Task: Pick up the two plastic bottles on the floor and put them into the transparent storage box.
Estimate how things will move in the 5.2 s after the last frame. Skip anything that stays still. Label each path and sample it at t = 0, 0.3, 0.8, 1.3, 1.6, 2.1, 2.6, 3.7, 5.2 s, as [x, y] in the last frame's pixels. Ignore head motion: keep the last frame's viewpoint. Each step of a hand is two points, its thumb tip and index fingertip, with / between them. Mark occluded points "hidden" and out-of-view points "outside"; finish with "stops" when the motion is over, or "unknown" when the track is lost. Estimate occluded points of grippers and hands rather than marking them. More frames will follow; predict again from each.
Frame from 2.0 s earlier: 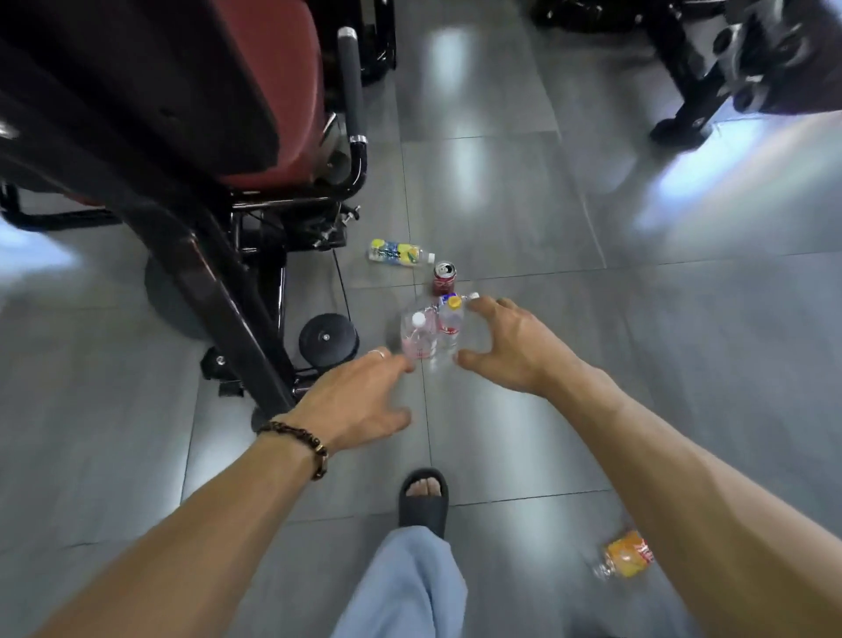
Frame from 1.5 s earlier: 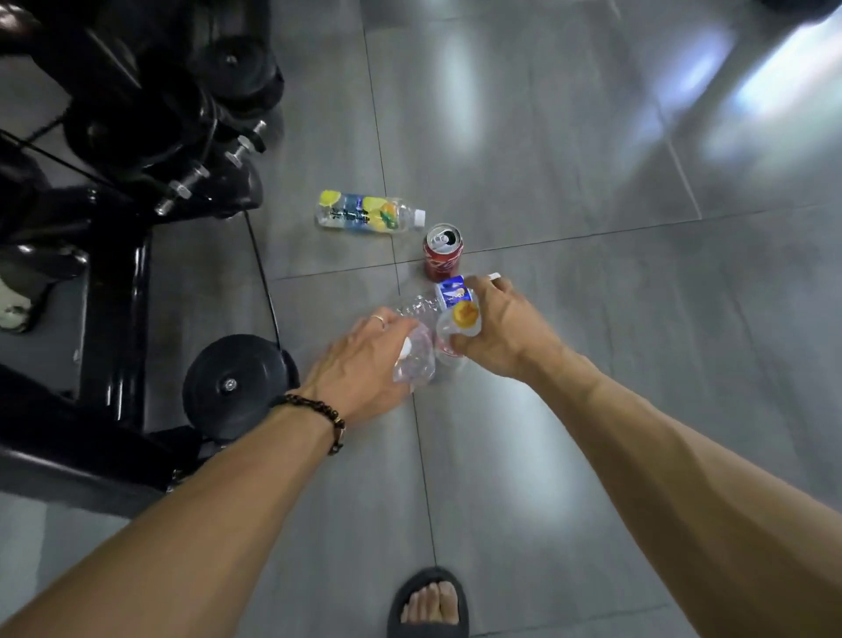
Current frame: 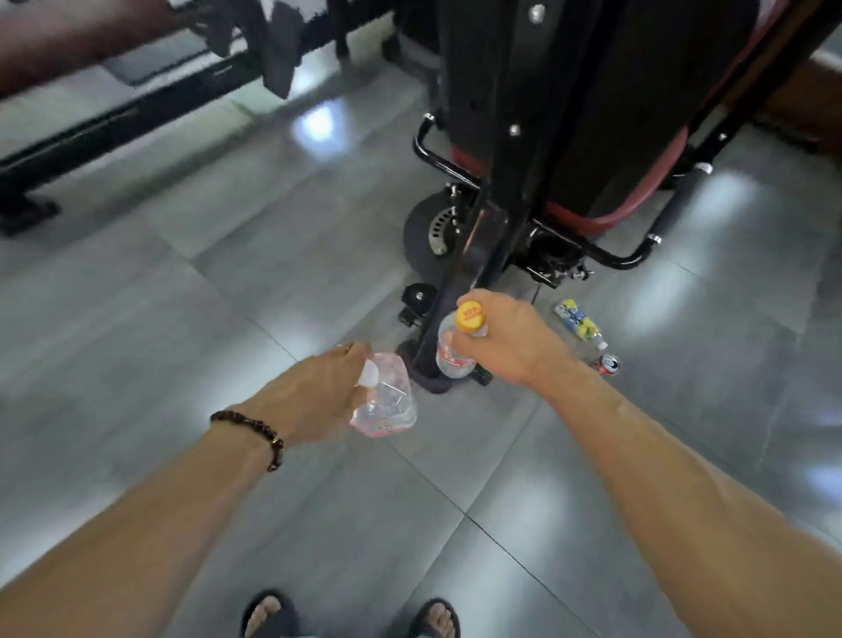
clear bottle with pink label and white cap: [384, 395] [145, 428] outside outside outside outside stops
clear cola bottle with yellow cap and red label: [459, 343] [143, 343] outside outside outside outside outside stops
left hand: [370, 379]/[368, 360] [29, 426]/[42, 401] outside outside outside outside outside outside outside
right hand: [451, 330]/[459, 318] [87, 335]/[116, 317] outside outside outside outside outside outside outside

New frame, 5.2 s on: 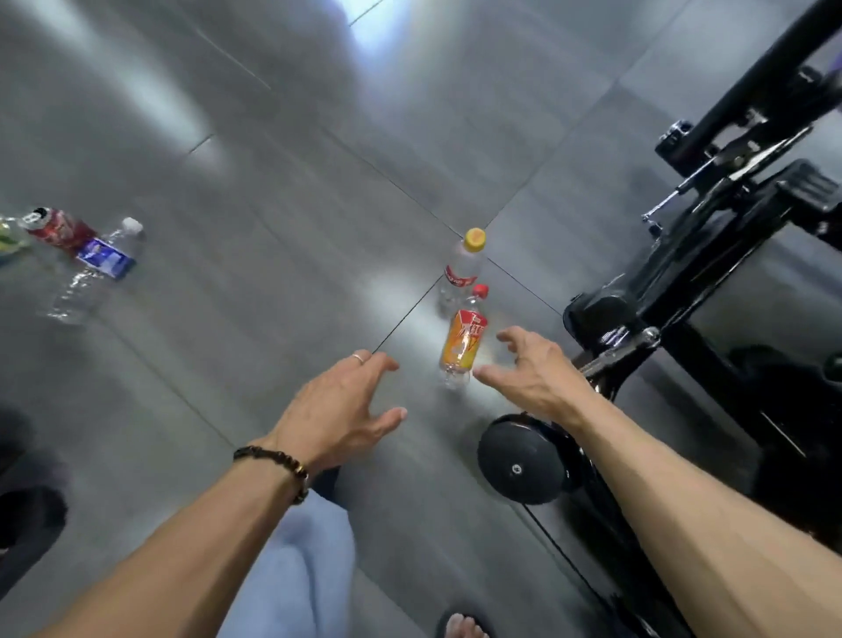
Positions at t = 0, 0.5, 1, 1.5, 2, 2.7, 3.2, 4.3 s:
clear cola bottle with yellow cap and red label: [462, 268] [462, 268] [467, 258] [395, 257] [63, 460] hidden hidden hidden
iced tea bottle with red cap and red-orange label: [463, 338] [469, 339] [503, 315] [466, 299] [314, 405] hidden hidden outside
left hand: [410, 404]/[400, 358] [412, 336]/[418, 310] [468, 286]/[478, 223] [406, 284]/[407, 236] [124, 510]/[52, 399] unknown
right hand: [471, 367]/[489, 335] [447, 329]/[480, 331] [482, 308]/[519, 303] [439, 295]/[476, 275] [261, 462]/[291, 378] unknown

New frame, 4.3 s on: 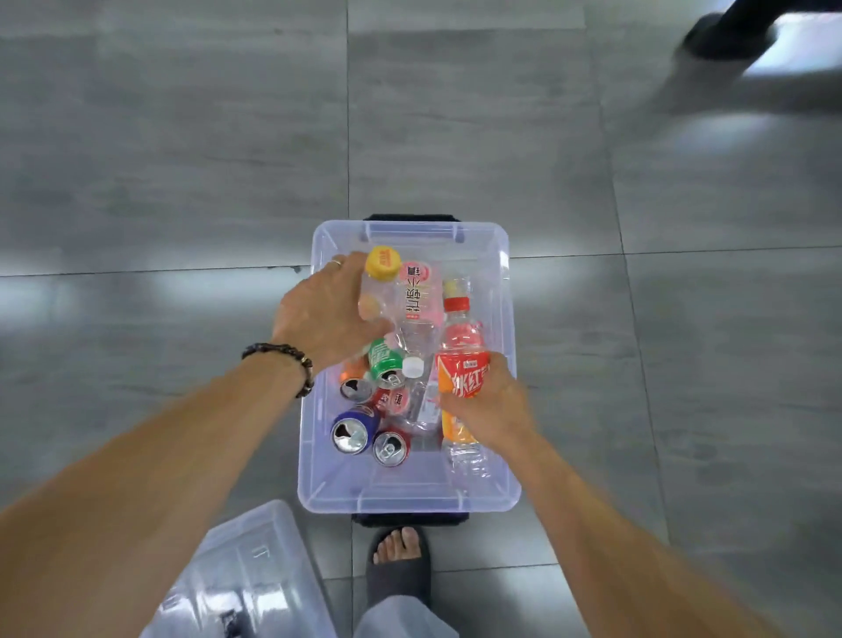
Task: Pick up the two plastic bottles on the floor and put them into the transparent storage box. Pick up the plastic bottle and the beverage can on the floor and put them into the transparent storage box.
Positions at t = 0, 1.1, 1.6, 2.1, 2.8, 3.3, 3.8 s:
clear cola bottle with yellow cap and red label: [379, 289] [373, 273] stops
iced tea bottle with red cap and red-orange label: [464, 389] [442, 417] stops
left hand: [399, 317]/[372, 267] [564, 405]/[568, 316] unknown
right hand: [435, 396]/[466, 361] [773, 345]/[832, 260] unknown

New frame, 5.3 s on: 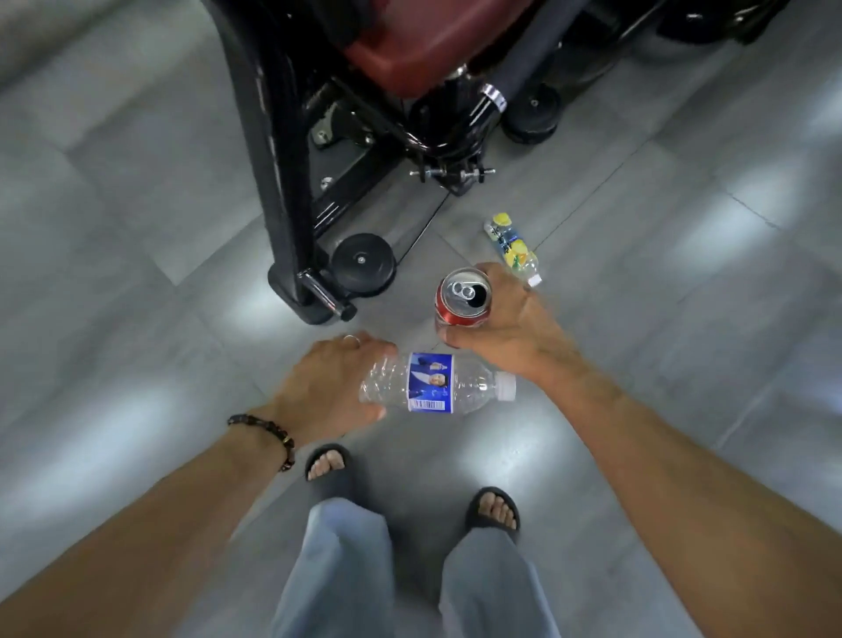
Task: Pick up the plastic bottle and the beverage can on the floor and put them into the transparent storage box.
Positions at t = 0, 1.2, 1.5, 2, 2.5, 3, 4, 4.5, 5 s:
clear water bottle with blue label: [429, 383] outside outside outside outside outside outside outside outside
red cola can: [462, 301] outside outside outside outside outside outside outside outside
left hand: [385, 408]/[397, 350] outside outside outside outside outside outside outside outside
right hand: [438, 334]/[459, 284] outside outside outside outside outside outside outside outside

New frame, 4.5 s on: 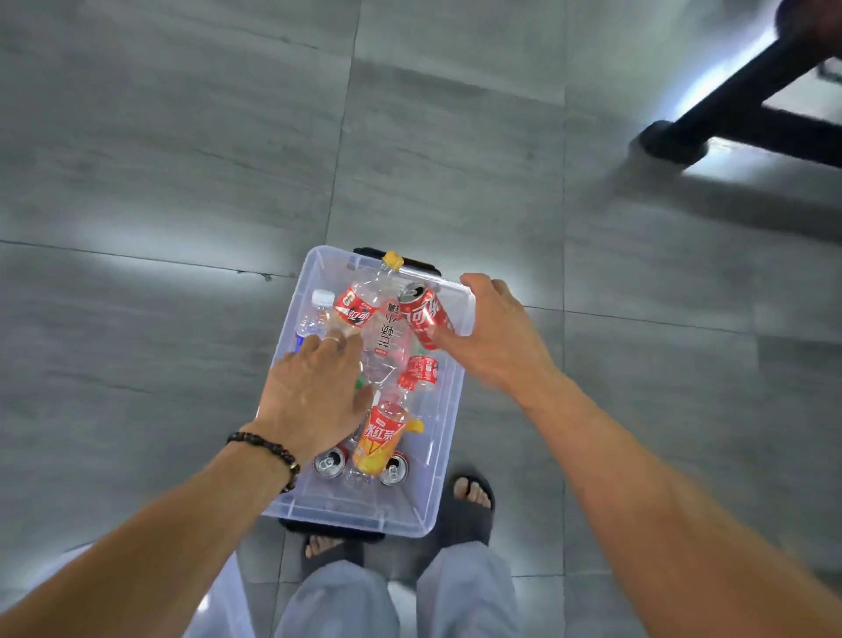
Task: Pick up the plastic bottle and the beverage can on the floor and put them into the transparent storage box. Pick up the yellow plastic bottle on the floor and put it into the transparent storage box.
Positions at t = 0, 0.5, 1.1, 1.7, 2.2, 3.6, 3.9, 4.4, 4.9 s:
left hand: [379, 374]/[360, 333] outside unknown
right hand: [428, 325]/[458, 277] outside unknown

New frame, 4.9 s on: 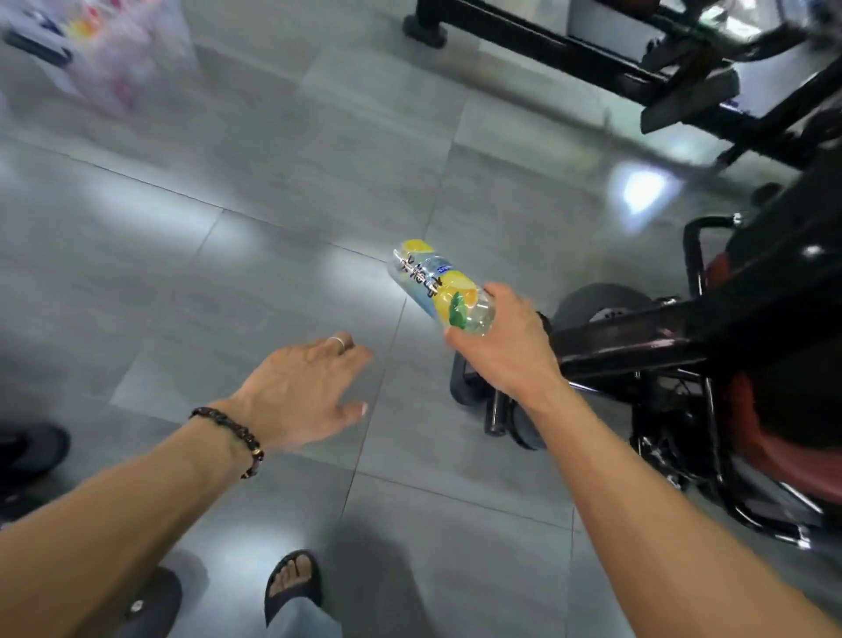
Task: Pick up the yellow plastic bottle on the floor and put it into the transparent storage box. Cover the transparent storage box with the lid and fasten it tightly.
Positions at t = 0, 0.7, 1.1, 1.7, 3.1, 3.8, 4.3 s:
bottle with yellow lemon label: [441, 287] outside outside outside hidden [54, 18] [54, 18]
left hand: [374, 401]/[373, 354] [169, 17]/outside outside outside outside outside outside
right hand: [446, 329]/[473, 294] outside outside outside outside outside outside

